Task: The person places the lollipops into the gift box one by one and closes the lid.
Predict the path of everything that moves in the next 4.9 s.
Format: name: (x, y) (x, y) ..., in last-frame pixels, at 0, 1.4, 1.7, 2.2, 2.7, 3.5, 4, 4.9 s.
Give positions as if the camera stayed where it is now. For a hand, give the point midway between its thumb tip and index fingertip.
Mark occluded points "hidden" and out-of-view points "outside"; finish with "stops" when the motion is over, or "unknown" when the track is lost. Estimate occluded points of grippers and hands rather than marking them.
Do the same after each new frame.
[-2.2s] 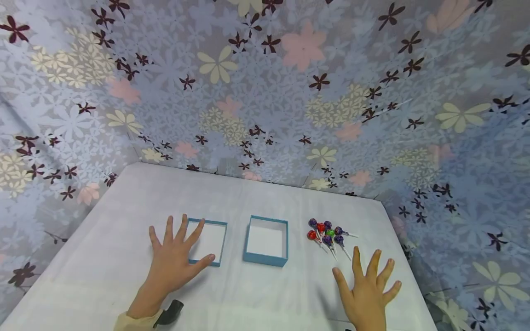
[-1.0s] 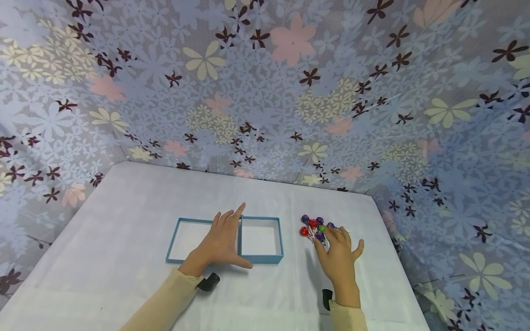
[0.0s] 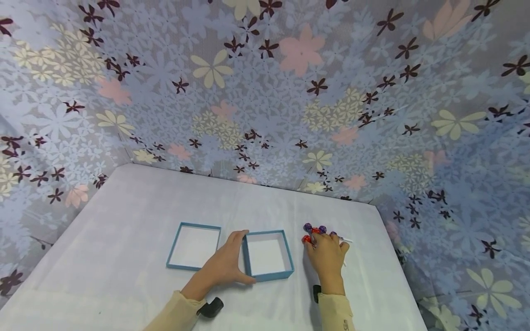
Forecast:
red lollipop: (306, 240) (304, 231) (296, 232) (275, 237) (262, 240) (254, 244) stops
right hand: (315, 237) (309, 230) (301, 231) (281, 234) (267, 239) (260, 243) (259, 244) (258, 248)

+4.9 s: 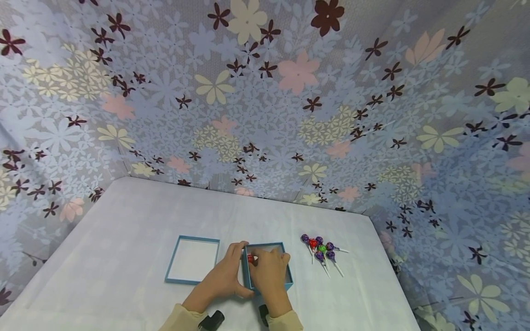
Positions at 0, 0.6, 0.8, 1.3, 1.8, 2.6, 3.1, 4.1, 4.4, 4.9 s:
right hand: (257, 258) (257, 258) (258, 257) (260, 256) (261, 254) (275, 247) (291, 246) (329, 254) stops

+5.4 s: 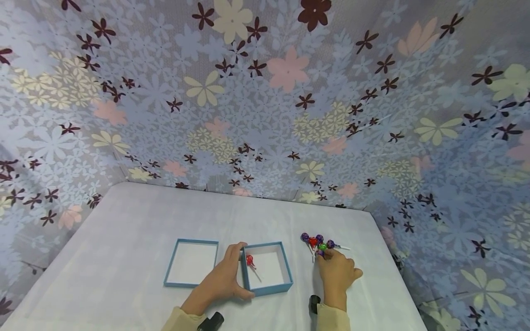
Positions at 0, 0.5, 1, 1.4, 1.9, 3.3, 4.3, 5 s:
purple lollipop: (320, 253) (320, 253) (321, 252) (320, 252) (321, 252) (312, 248) (299, 246) (280, 247)
right hand: (329, 253) (328, 253) (328, 254) (328, 253) (329, 253) (319, 249) (306, 244) (287, 245)

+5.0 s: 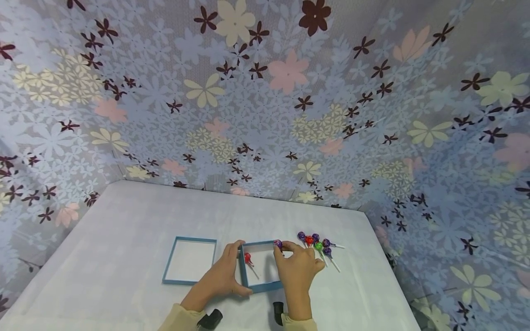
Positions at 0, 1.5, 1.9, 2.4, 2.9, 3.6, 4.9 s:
purple lollipop: (278, 245) (259, 251) (259, 253) stops
right hand: (284, 243) (265, 251) stops

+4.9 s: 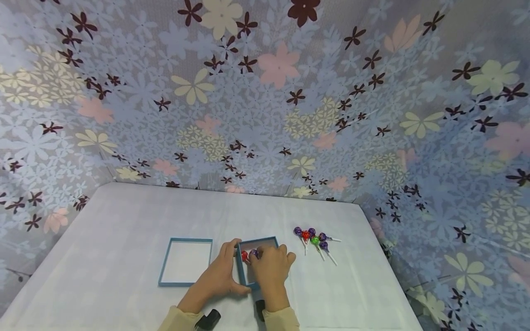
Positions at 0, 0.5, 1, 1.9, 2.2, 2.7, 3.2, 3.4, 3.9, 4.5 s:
blue gift box base: (261, 265) (261, 264) (261, 264) (255, 253) stops
left hand: (252, 262) (253, 263) (253, 262) (247, 251) stops
right hand: (261, 251) (265, 248) (273, 244) (287, 230) (302, 232) (315, 237) (317, 238) (320, 237) (327, 239) (327, 240)

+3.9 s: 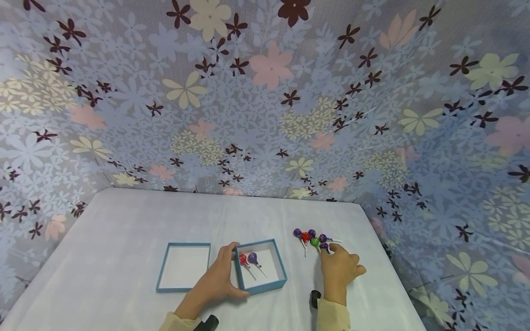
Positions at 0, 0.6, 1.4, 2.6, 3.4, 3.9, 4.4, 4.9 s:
purple lollipop: (325, 246) (325, 247) (325, 246) (326, 246) (324, 242) (313, 235) (298, 233) (289, 233)
right hand: (334, 246) (334, 247) (333, 247) (333, 246) (334, 244) (323, 235) (306, 233) (296, 233)

